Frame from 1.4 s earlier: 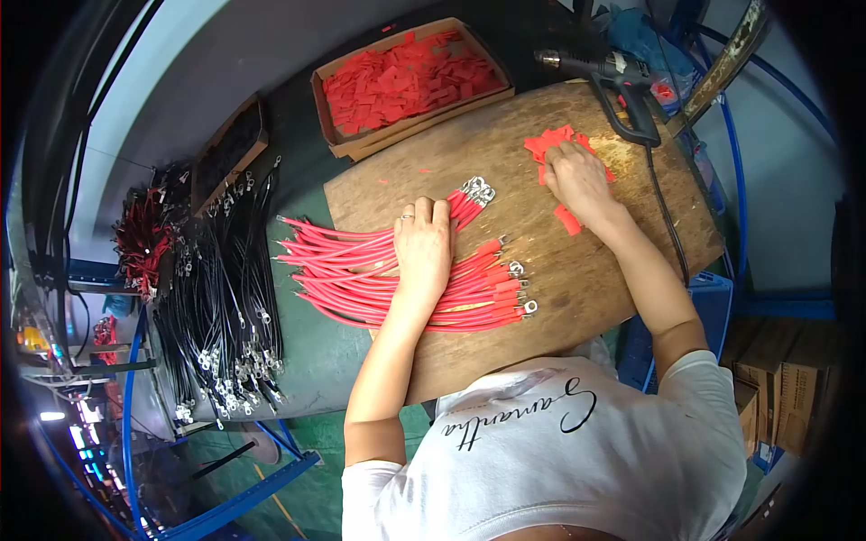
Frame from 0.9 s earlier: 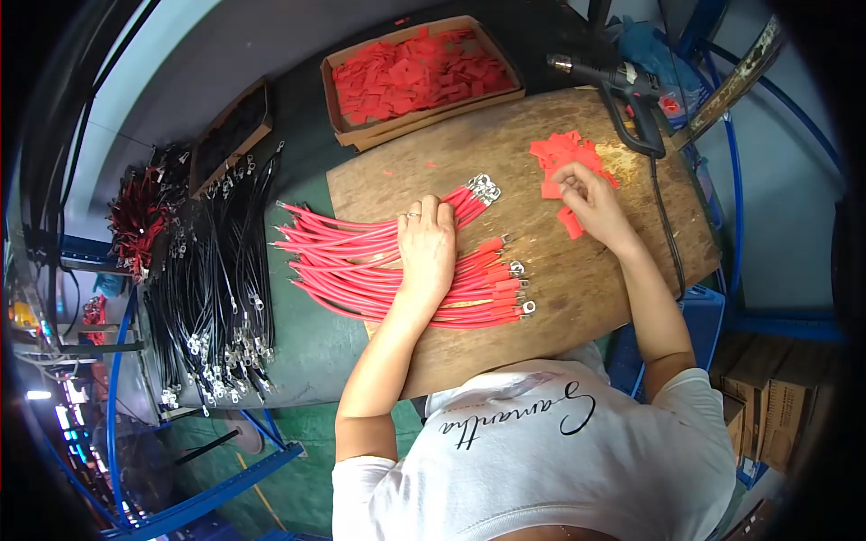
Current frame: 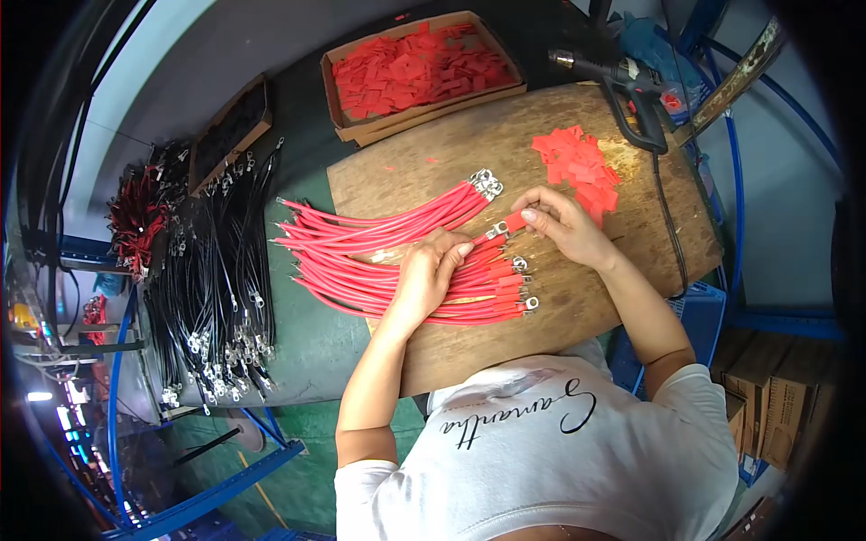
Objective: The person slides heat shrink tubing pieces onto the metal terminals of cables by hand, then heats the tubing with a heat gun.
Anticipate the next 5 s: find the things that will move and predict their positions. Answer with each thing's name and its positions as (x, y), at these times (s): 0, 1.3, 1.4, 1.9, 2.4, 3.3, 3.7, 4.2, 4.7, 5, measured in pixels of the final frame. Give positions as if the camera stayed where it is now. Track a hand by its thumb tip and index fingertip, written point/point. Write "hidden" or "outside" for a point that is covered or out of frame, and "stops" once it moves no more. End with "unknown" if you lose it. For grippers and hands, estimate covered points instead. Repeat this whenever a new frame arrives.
red heat shrink tubing piece: (516, 220) (492, 248) (492, 242) (492, 240) hidden hidden hidden hidden hidden hidden
red heat shrink tubing piece: hidden hidden hidden (590, 197) (524, 219) (503, 234) (482, 249) (491, 241) stops
red heat shrink tubing piece: hidden hidden hidden hidden hidden hidden hidden hidden (565, 211) (537, 207)
red cable with ring terminals: hidden hidden hidden (386, 241) (390, 265) (386, 265) (385, 266) (388, 266) hidden hidden
left hand: (467, 248)/(466, 241) (478, 261)/(478, 254) (479, 269)/(478, 258) (456, 209)/(451, 198) (471, 259)/(468, 250) (466, 255)/(466, 252) (468, 259)/(466, 254) (473, 263)/(468, 257) (465, 227)/(459, 221) (471, 246)/(469, 232)
right hand: (524, 216)/(515, 212) (511, 251)/(495, 230) (533, 226)/(526, 210) (589, 195)/(596, 186) (532, 222)/(525, 210) (513, 232)/(501, 224) (494, 256)/(476, 234) (564, 204)/(570, 191) (568, 210)/(574, 202) (544, 207)/(548, 202)

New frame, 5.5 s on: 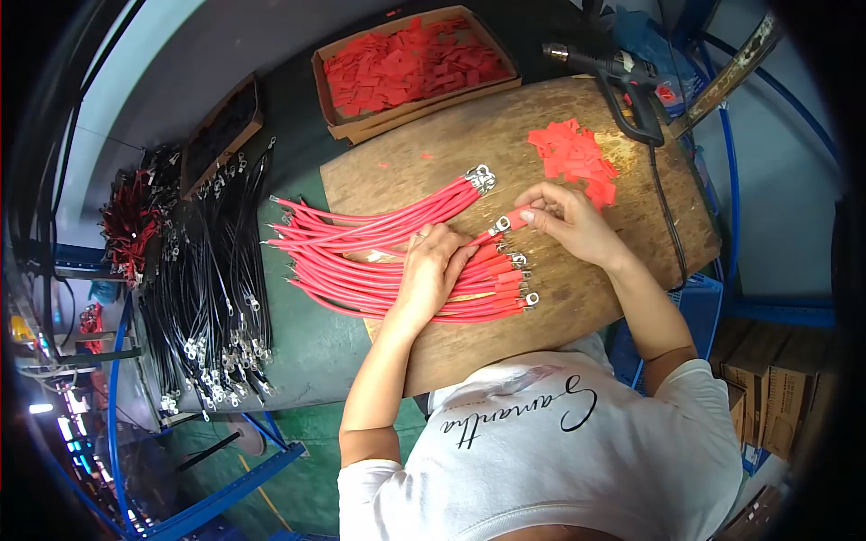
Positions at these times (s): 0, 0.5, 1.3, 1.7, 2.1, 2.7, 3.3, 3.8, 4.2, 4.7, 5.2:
red heat shrink tubing piece: (518, 218) (492, 234) (490, 237) (490, 237) (490, 237) hidden hidden hidden hidden hidden hidden
red heat shrink tubing piece: hidden hidden (576, 218) (568, 214) (562, 208) (516, 215) (507, 224) (483, 241) (486, 245) (490, 234) (490, 234)
red cable with ring terminals: hidden hidden hidden (383, 232) (385, 240) (387, 249) (386, 250) (384, 249) (385, 249) (386, 249) hidden
left hand: (468, 253)/(467, 244) (469, 255)/(467, 244) (464, 254)/(467, 241) (461, 222)/(454, 209) (456, 217)/(458, 205) (472, 252)/(469, 245) (473, 254)/(472, 245) (472, 257)/(468, 249) (473, 259)/(466, 250) (461, 218)/(457, 210) (467, 237)/(462, 225)
right hand: (523, 218)/(518, 210) (501, 237)/(496, 226) (574, 189)/(575, 176) (571, 224)/(586, 216) (567, 216)/(579, 216) (522, 212)/(516, 206) (513, 220)/(509, 214) (498, 247)/(483, 227) (509, 247)/(498, 227) (580, 200)/(587, 191) (564, 205)/(576, 202)

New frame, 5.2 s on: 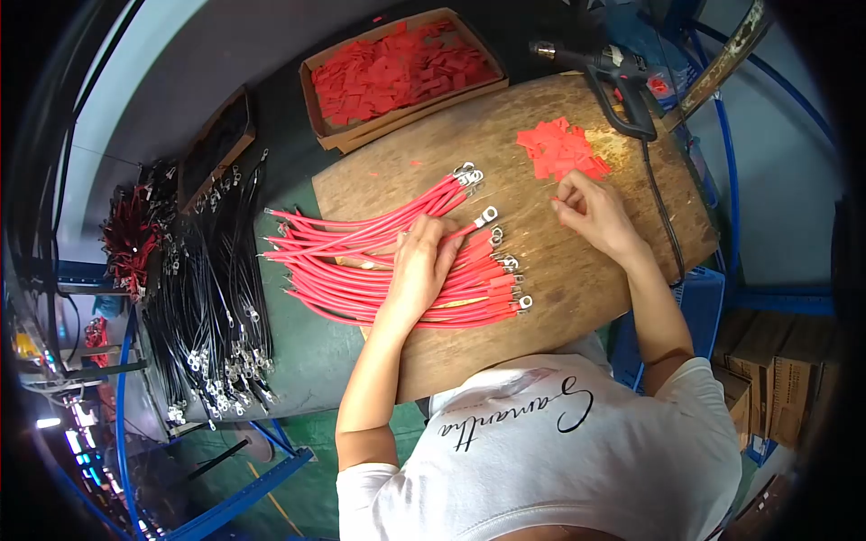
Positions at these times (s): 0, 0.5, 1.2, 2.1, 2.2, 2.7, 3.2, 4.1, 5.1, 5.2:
red heat shrink tubing piece: (559, 204) (506, 221) (506, 222) (499, 223) (494, 226) (470, 240) (474, 240) (479, 239) hidden hidden
red heat shrink tubing piece: hidden hidden hidden hidden hidden hidden hidden (553, 211) (472, 242) (473, 242)
right hand: (555, 206)/(566, 202) (510, 220)/(511, 211) (508, 224)/(510, 213) (502, 224)/(505, 215) (496, 228)/(500, 217) (485, 247)/(474, 226) (501, 234)/(490, 207) (558, 219)/(572, 209) (483, 248)/(474, 228) (484, 252)/(469, 230)

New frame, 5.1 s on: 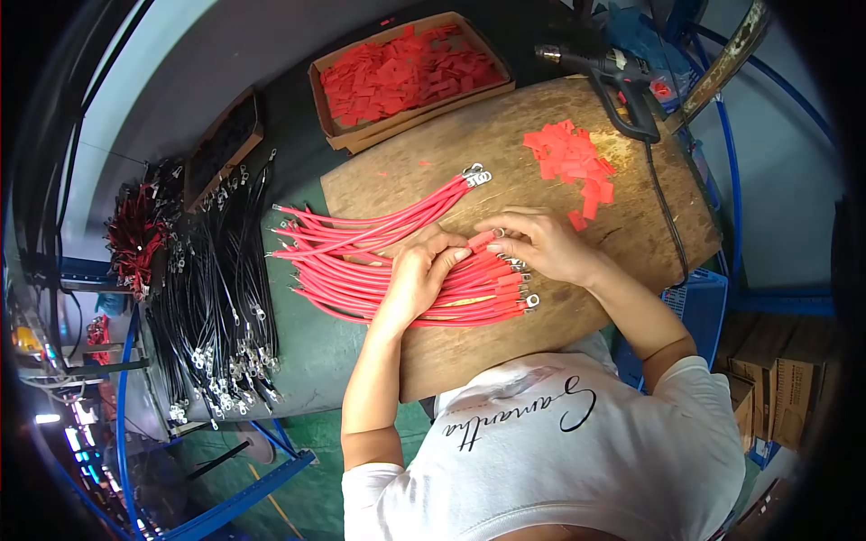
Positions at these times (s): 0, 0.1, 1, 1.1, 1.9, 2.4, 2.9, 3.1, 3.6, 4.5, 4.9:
red heat shrink tubing piece: (576, 220) (576, 220) (574, 220) (572, 222) (519, 225) (509, 227) (484, 243) (484, 244) (487, 236) (487, 236) hidden
red heat shrink tubing piece: hidden hidden hidden hidden hidden (585, 207) (585, 207) (585, 207) (586, 205) (552, 209) (492, 216)
red cable with ring terminals: hidden hidden (379, 234) (381, 233) (382, 261) (382, 259) (381, 260) (382, 260) hidden hidden hidden
left hand: (465, 255)/(461, 245) (464, 255)/(460, 245) (452, 200)/(445, 193) (451, 197)/(445, 188) (466, 251)/(460, 244) (466, 250)/(461, 243) (467, 255)/(465, 246) (470, 258)/(467, 249) (451, 218)/(448, 211) (464, 224)/(463, 216) (459, 219)/(460, 219)
right hand: (492, 245)/(483, 227) (492, 249)/(478, 228) (580, 231)/(593, 224) (579, 232)/(590, 225) (528, 225)/(519, 213) (519, 227)/(509, 217) (497, 250)/(483, 229) (500, 251)/(488, 230) (581, 213)/(590, 201) (552, 207)/(554, 201) (489, 216)/(490, 204)

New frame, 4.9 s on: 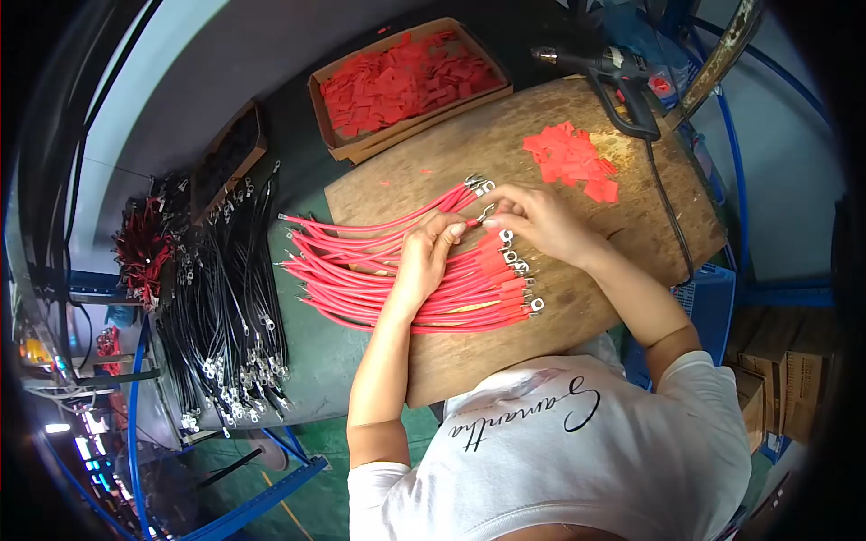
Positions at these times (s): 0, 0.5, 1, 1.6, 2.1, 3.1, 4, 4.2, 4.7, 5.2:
red heat shrink tubing piece: (492, 223) (489, 223) (507, 201) (501, 202) (499, 208) (500, 201) (472, 222) (479, 226) (487, 238) hidden
red heat shrink tubing piece: hidden hidden hidden hidden hidden hidden hidden hidden (577, 171) (545, 179)
right hand: (490, 223)/(491, 211) (484, 216)/(488, 212) (512, 196)/(509, 189) (507, 196)/(504, 188) (503, 199)/(502, 191) (505, 197)/(505, 189) (481, 228)/(470, 210) (496, 225)/(485, 206) (573, 175)/(578, 165) (548, 175)/(548, 174)

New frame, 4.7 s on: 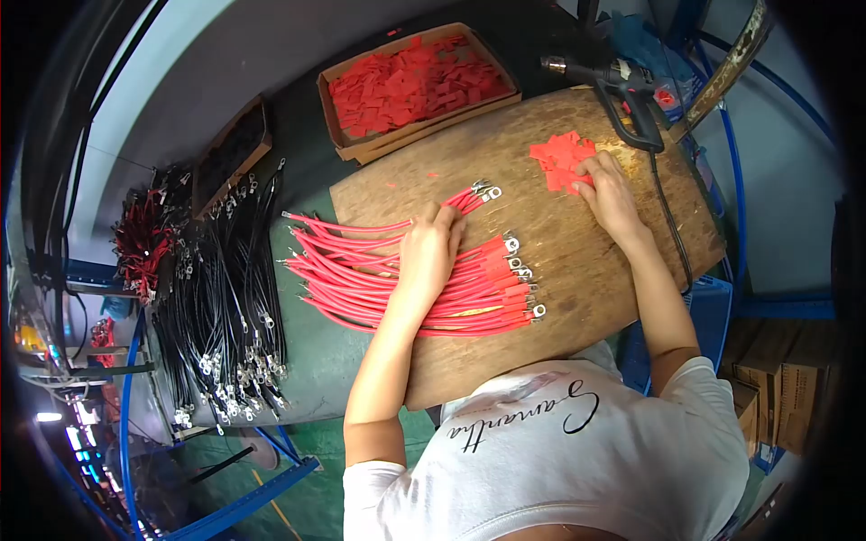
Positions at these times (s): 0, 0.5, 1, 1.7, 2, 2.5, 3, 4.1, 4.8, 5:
red heat shrink tubing piece: (582, 180) (551, 187) (504, 214) (509, 195) (514, 203) (508, 210) (498, 214) (477, 239) (488, 243) (490, 240)
left hand: (460, 228)/(455, 219) (466, 230)/(458, 225) (466, 232)/(466, 224) (468, 242)/(465, 236) (461, 235)/(459, 233) (456, 233)/(457, 233) (457, 236)/(459, 234) (462, 248)/(462, 244) (469, 261)/(467, 252) (455, 248)/(453, 239)
right hand: (579, 184)/(583, 174) (555, 184)/(554, 183) (506, 214)/(502, 208) (506, 206)/(504, 197) (518, 206)/(512, 196) (517, 206)/(507, 203) (506, 211)/(496, 207) (491, 244)/(471, 231) (575, 199)/(577, 191) (602, 208)/(610, 202)

